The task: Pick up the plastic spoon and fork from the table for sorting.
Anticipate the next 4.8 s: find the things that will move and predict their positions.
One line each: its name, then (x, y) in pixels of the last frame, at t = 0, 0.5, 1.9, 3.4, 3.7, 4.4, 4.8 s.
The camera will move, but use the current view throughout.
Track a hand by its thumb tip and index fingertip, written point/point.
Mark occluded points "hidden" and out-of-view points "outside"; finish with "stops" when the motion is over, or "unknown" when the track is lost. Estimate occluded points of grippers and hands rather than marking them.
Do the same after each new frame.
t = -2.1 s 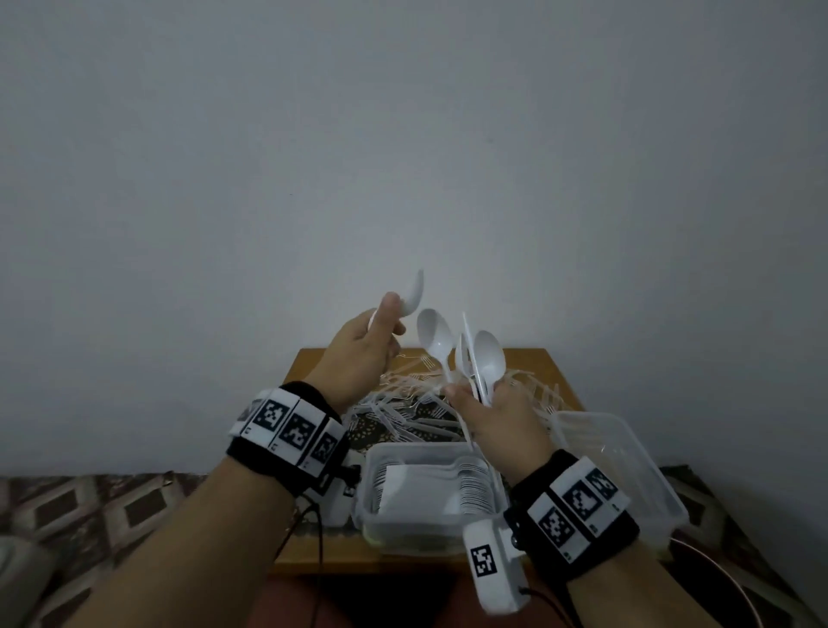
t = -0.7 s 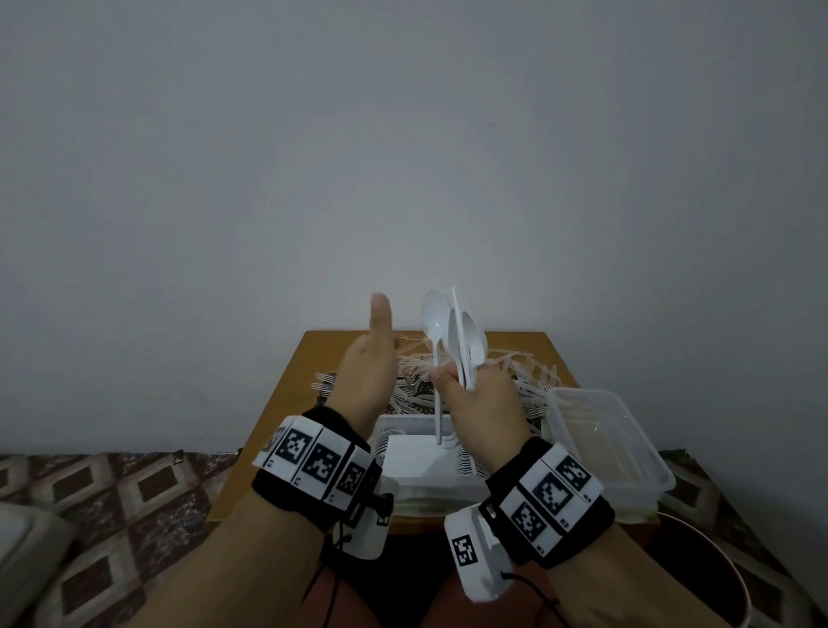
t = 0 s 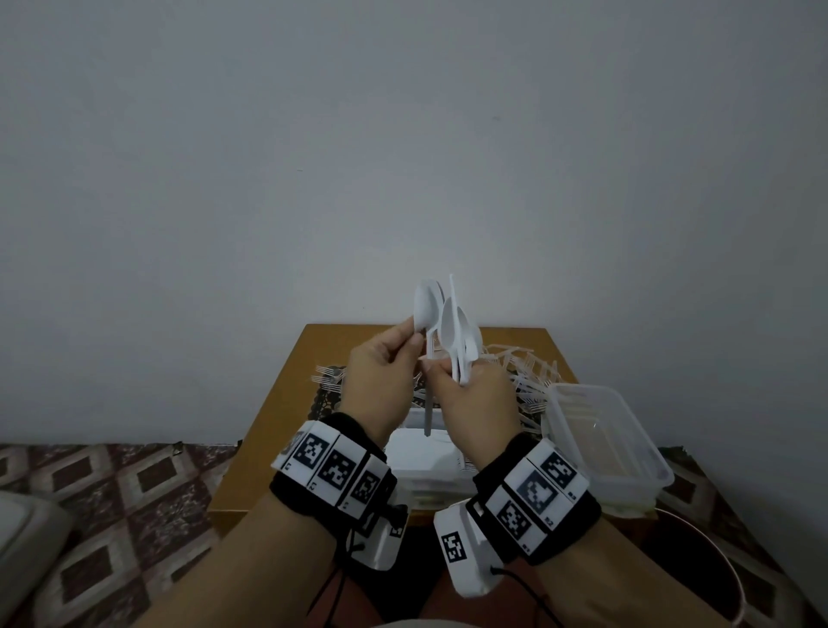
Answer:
bunch of white plastic spoons: (442, 329) (430, 339) (433, 338) (392, 326) (396, 326) (432, 334) (417, 327)
left hand: (416, 337)/(428, 316) (411, 332)/(432, 358) (426, 346)/(457, 357) (387, 340)/(382, 353) (400, 346)/(393, 361) (412, 340)/(438, 367) (412, 345)/(442, 365)
right hand: (426, 358)/(439, 399) (413, 366)/(419, 368) (436, 352)/(429, 347) (447, 347)/(483, 315) (431, 376)/(439, 371) (425, 357)/(434, 359) (424, 367)/(411, 351)

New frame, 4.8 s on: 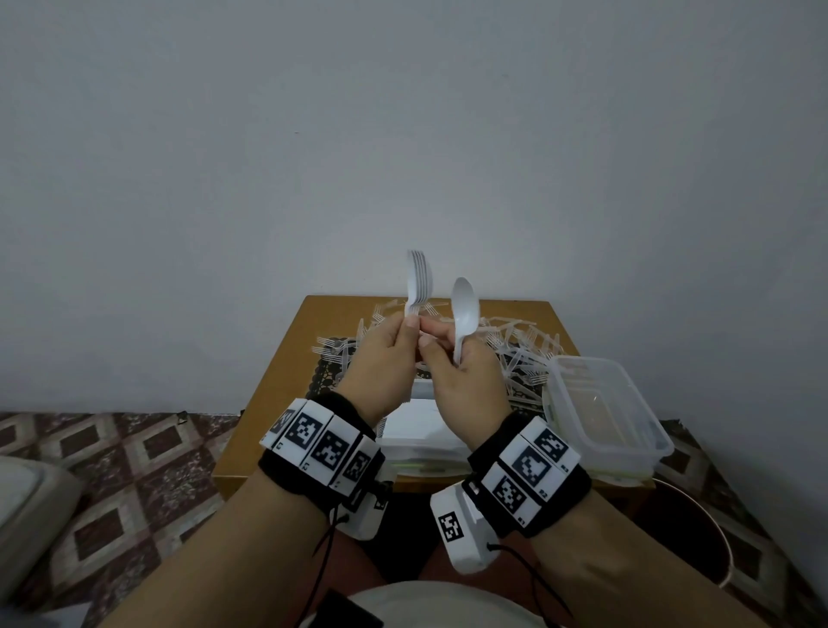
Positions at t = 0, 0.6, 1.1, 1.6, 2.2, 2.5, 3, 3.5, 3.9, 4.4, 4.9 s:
bunch of white plastic spoons: (419, 295) (434, 289) (439, 297) (460, 308) (458, 325) (466, 317) (418, 420) (410, 426) (434, 384) (437, 379) (417, 394)
left hand: (414, 314)/(445, 334) (423, 314)/(451, 322) (431, 318)/(451, 323) (453, 325)/(460, 337) (450, 353)/(455, 348) (455, 363)/(463, 333) (411, 453)/(383, 371) (414, 451)/(385, 378) (418, 426)/(387, 379) (423, 439)/(408, 403) (422, 437)/(410, 404)
right hand: (426, 336)/(412, 320) (445, 322)/(436, 314) (438, 347)/(432, 331) (468, 315)/(471, 309) (445, 332)/(448, 331) (458, 322)/(450, 330) (424, 420)/(422, 413) (422, 431)/(417, 423) (444, 389)/(444, 397) (450, 379)/(445, 373) (430, 390)/(424, 385)

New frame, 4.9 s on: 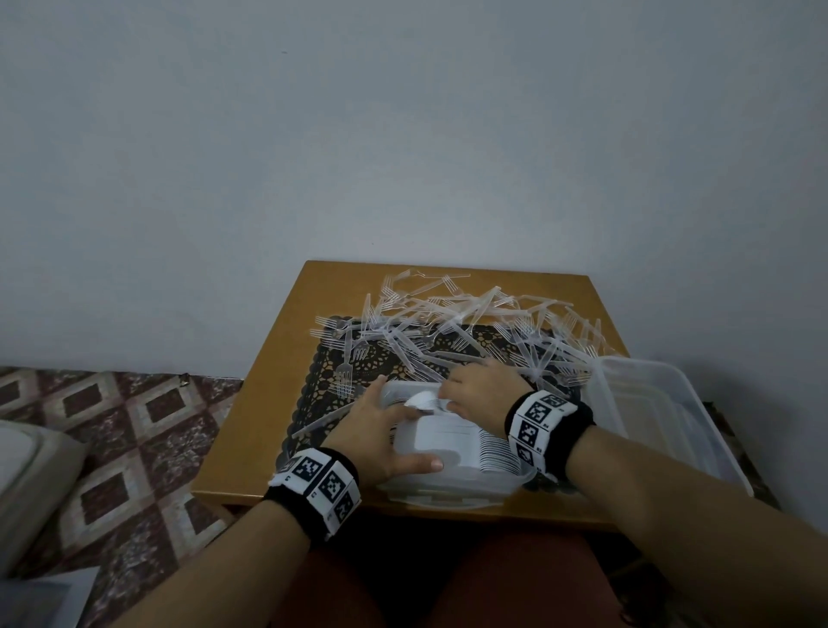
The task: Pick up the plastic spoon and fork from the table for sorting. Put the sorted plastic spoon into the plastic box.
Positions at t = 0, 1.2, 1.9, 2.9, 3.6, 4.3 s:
clear plastic box of white spoons: (453, 443) (453, 443) (453, 443) (452, 440) (449, 439) (305, 382)
left hand: (436, 467)/(422, 413) (437, 452)/(414, 392) (437, 455)/(408, 393) (425, 479)/(387, 382) (424, 490)/(376, 372) (262, 428)/(215, 330)
right hand: (447, 400)/(439, 391) (473, 392)/(467, 395) (469, 395)/(469, 402) (478, 441)/(500, 368) (475, 487)/(503, 390) (314, 403)/(361, 323)

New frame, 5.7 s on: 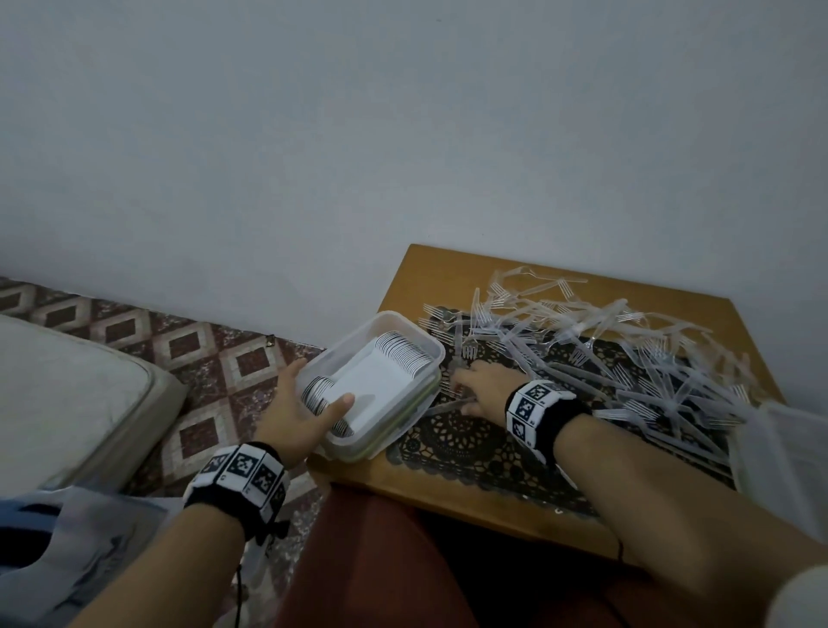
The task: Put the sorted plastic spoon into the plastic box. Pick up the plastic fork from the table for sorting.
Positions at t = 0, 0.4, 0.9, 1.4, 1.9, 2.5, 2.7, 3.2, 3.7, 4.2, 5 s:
empty clear plastic box: (789, 469) (789, 469) (789, 469) (789, 469) (789, 469) (771, 482) (790, 499) (796, 509) (711, 428) (553, 438) (542, 452)
pile of clear plastic forks: (589, 352) (597, 348) (600, 344) (588, 344) (579, 330) (591, 337) (598, 338) stops
left hand: (353, 398)/(303, 360) (379, 400)/(314, 374) (524, 372)/(470, 316) (556, 408)/(519, 350) (546, 371)/(515, 331) (661, 423)/(636, 376) (771, 492)/(730, 439) (774, 508)/(761, 426) (719, 413)/(692, 340) (535, 401)/(515, 383) (565, 345)/(548, 307)
right hand: (463, 407)/(458, 391) (525, 375)/(518, 376) (586, 411)/(602, 370) (613, 432)/(613, 396) (614, 387)/(606, 354) (788, 407)/(795, 391) outside outside (818, 470)/outside (632, 440)/(655, 387) (675, 392)/(661, 383)

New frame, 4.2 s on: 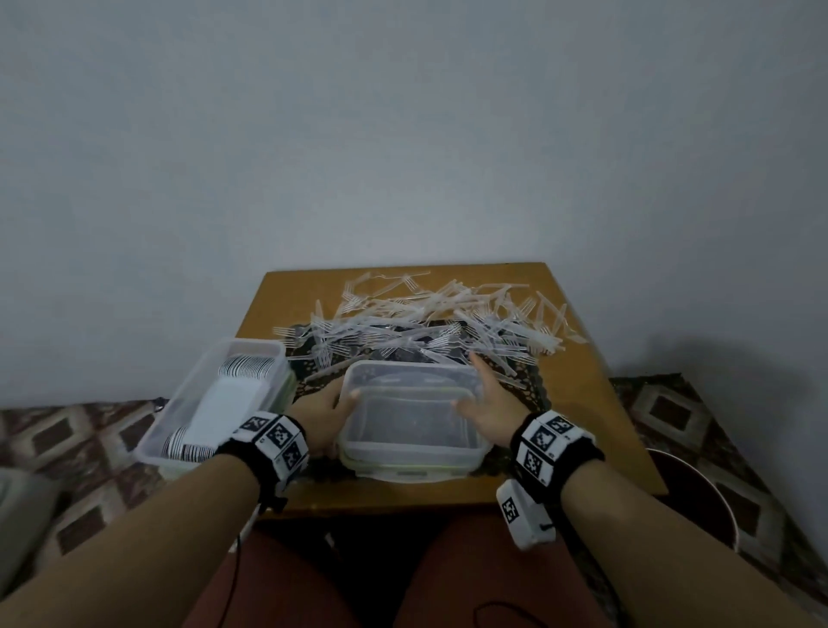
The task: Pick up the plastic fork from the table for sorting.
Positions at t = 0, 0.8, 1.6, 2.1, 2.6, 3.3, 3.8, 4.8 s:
bunch of clear plastic forks: hidden hidden (503, 259) (476, 270) (480, 254) (466, 274) (468, 300) (479, 304)
small bunch of clear plastic forks: hidden hidden hidden hidden (387, 281) (390, 295) (392, 300) (408, 216)
left hand: (361, 388)/(354, 378) (385, 333)/(373, 304) (387, 279)/(385, 268) (381, 289)/(377, 289) (398, 302)/(373, 297) (385, 307)/(378, 307) (387, 304)/(377, 306) (405, 215)/(391, 242)
right hand: (450, 399)/(466, 350) (493, 350)/(484, 346) (505, 262)/(511, 275) (486, 297)/(487, 292) (478, 267)/(491, 271) (458, 290)/(479, 298) (459, 319)/(468, 317) (475, 322)/(487, 320)

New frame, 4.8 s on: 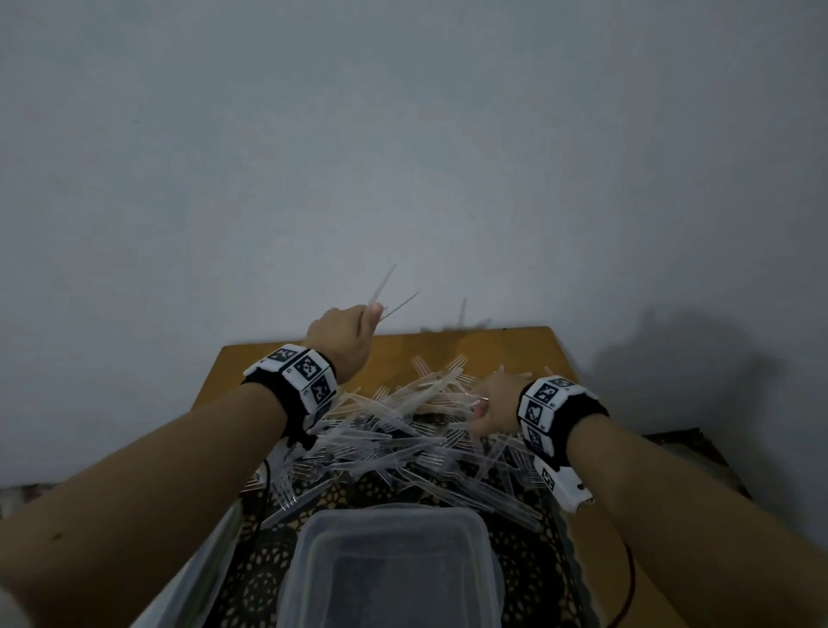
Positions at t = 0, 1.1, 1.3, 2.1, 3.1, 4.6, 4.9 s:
bunch of clear plastic forks: (476, 404) (524, 380) (524, 382) (529, 451) outside (461, 617) outside
small bunch of clear plastic forks: (383, 303) (429, 392) (430, 361) (124, 412) outside outside outside
left hand: (378, 302)/(363, 335) (428, 423)/(412, 421) (426, 373)/(406, 379) (154, 411)/(252, 436) outside outside outside
right hand: (471, 429)/(486, 425) (527, 408)/(527, 412) (516, 406)/(537, 435) (490, 454)/(472, 491) outside outside outside

